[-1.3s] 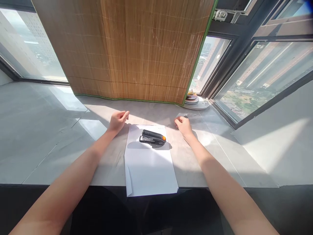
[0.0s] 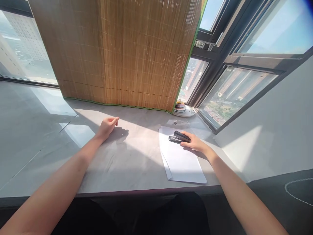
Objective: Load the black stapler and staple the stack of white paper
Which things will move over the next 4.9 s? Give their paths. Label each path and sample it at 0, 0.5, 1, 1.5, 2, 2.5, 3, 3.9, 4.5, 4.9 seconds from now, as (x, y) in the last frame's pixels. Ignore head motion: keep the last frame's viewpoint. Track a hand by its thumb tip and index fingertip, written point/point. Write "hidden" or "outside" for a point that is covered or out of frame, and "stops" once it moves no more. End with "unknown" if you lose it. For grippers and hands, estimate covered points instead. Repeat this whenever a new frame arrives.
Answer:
black stapler with orange button: (181, 138) (179, 140) (179, 140) (179, 140) (179, 140) (133, 133) (116, 132) stops
stack of white paper: (180, 155) (181, 156) (181, 156) (181, 156) (177, 156) (126, 151) (112, 151) (108, 150) stops
left hand: (119, 118)/(115, 126) (119, 119)/(115, 127) (119, 119)/(115, 127) (119, 118)/(116, 126) (114, 116)/(110, 124) (89, 111)/(83, 120) (90, 112)/(83, 121) (83, 117)/(75, 122) (92, 122)/(90, 124) (100, 122)/(99, 123)
right hand: (183, 142)/(179, 134) (188, 131)/(189, 134) (186, 132)/(187, 136) (176, 129)/(174, 123) (173, 128)/(171, 125) (134, 123)/(131, 121) (119, 120)/(116, 118) (163, 124)/(163, 126) stops

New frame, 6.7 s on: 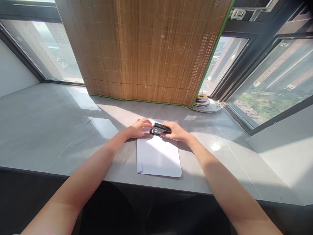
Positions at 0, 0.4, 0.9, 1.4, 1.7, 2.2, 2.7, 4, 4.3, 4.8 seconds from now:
black stapler with orange button: (162, 129) (163, 130) (163, 131) (163, 131) (162, 131) (162, 129) (166, 123) (156, 122) (160, 121) (164, 120)
left hand: (152, 136)/(153, 130) (151, 135)/(153, 131) (152, 134)/(152, 131) (151, 134)/(152, 130) (151, 134)/(152, 130) (151, 134)/(152, 130) (146, 120)/(149, 113) (142, 113)/(145, 117) (147, 116)/(148, 117) (147, 116)/(147, 117)
right hand: (161, 135)/(162, 132) (169, 128)/(167, 127) (173, 134)/(163, 130) (174, 134)/(164, 130) (173, 134)/(164, 130) (162, 136)/(157, 129) (165, 128)/(161, 120) (158, 127)/(151, 126) (160, 126)/(154, 124) (169, 124)/(162, 118)

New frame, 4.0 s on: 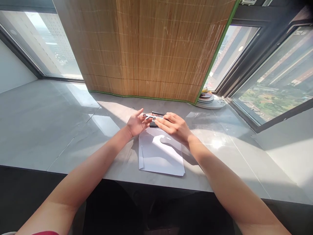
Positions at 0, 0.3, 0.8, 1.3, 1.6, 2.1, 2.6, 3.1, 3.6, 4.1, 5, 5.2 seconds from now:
black stapler with orange button: (159, 119) (163, 118) (167, 117) (161, 129) (163, 130) (163, 130) (163, 130) (163, 130) (163, 130) (161, 128) (164, 125) (163, 124)
strip of staples: hidden hidden (149, 114) (150, 112) (157, 120) (158, 123) (136, 107) (133, 110) (132, 112) (146, 113) (152, 121) hidden
strip of staples: hidden hidden hidden hidden hidden (162, 124) (186, 109) (192, 115) (193, 115) stops
left hand: (144, 110)/(147, 114) (149, 113)/(150, 114) (149, 113)/(149, 114) (152, 114)/(149, 113) (159, 124)/(155, 119) (160, 127)/(155, 121) (137, 109)/(137, 107) (130, 114)/(134, 112) (131, 113)/(132, 114) (147, 110)/(148, 112) (155, 125)/(154, 124) (155, 125)/(154, 124)
right hand: (161, 125)/(153, 124) (163, 123)/(156, 121) (173, 121)/(165, 115) (161, 133)/(158, 128) (161, 125)/(160, 120) (163, 125)/(159, 124) (189, 109)/(187, 110) (194, 115)/(192, 115) (195, 114)/(193, 114) (160, 130)/(156, 123) (162, 125)/(160, 122) (162, 125)/(160, 121)

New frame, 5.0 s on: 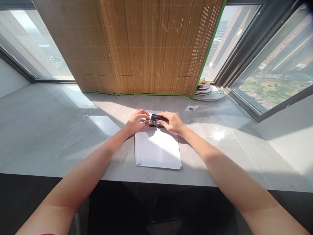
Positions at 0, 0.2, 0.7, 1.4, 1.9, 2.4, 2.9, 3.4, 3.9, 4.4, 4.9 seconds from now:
black stapler with orange button: (159, 121) (159, 121) (159, 121) (159, 121) (158, 127) (164, 117) (183, 110) (180, 113) (179, 114) stops
stack of white paper: (157, 141) (157, 141) (157, 141) (157, 141) (157, 141) (157, 141) (155, 144) (154, 145) (152, 146) (153, 150) (158, 150)
left hand: (151, 122)/(150, 121) (151, 122)/(150, 121) (151, 122)/(150, 121) (144, 122)/(142, 121) (154, 131)/(150, 125) (150, 120)/(149, 112) (147, 121)/(148, 117) (143, 118)/(146, 116) (142, 118)/(146, 116) (146, 119)/(149, 117) (149, 120)/(151, 117)
right hand: (158, 121)/(156, 118) (158, 121)/(156, 118) (158, 121)/(156, 118) (158, 121)/(155, 117) (155, 126)/(151, 123) (161, 117)/(160, 111) (182, 109)/(180, 103) (175, 115)/(173, 110) (171, 112)/(177, 117) (171, 112)/(179, 118) (169, 111)/(176, 119)

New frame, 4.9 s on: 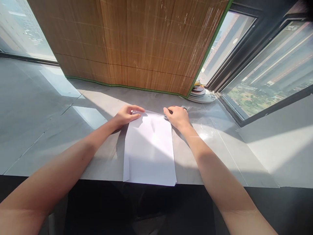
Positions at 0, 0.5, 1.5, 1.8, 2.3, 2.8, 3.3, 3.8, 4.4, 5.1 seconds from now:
black stapler with orange button: (171, 114) (170, 113) (175, 114) (173, 110) (175, 112) (178, 105) (144, 126) (150, 128) (150, 128) (181, 128)
stack of white paper: (150, 148) (150, 148) (150, 147) (151, 146) (153, 145) (154, 142) (152, 143) (152, 143) (149, 143) (177, 141)
left hand: (143, 115)/(145, 113) (143, 116)/(145, 113) (143, 116)/(145, 113) (142, 116)/(145, 113) (139, 117)/(142, 115) (139, 118)/(142, 114) (139, 117)/(142, 114) (139, 116)/(142, 114) (126, 98)/(117, 106) (131, 102)/(120, 109)
right hand: (164, 108)/(170, 118) (164, 108)/(168, 118) (159, 112)/(162, 116) (167, 104)/(169, 112) (167, 114)/(172, 111) (174, 106)/(177, 103) (141, 128)/(143, 126) (169, 108)/(171, 114) (148, 121)/(149, 125) (185, 124)/(179, 122)

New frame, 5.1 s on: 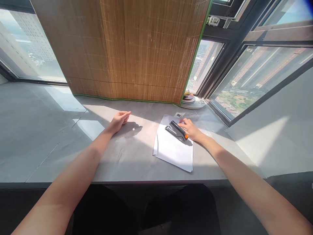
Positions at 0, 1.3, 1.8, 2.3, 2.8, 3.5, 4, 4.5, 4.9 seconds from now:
black stapler with orange button: (177, 132) (184, 132) (184, 132) (184, 132) (184, 132) (184, 132) (184, 132) (135, 132) (102, 133)
stack of white paper: (175, 144) (186, 144) (186, 144) (186, 144) (186, 144) (186, 144) (184, 144) (135, 144) (103, 145)
left hand: (132, 112)/(123, 119) (126, 111)/(126, 109) (110, 135)/(109, 128) (86, 143)/(80, 135) stops
right hand: (181, 128)/(175, 127) (202, 130)/(201, 133) (201, 130)/(198, 131) (201, 132)/(197, 134) (201, 132)/(198, 135) (199, 130)/(196, 132) (178, 120)/(176, 115) (136, 118)/(134, 113) (109, 118)/(110, 112)

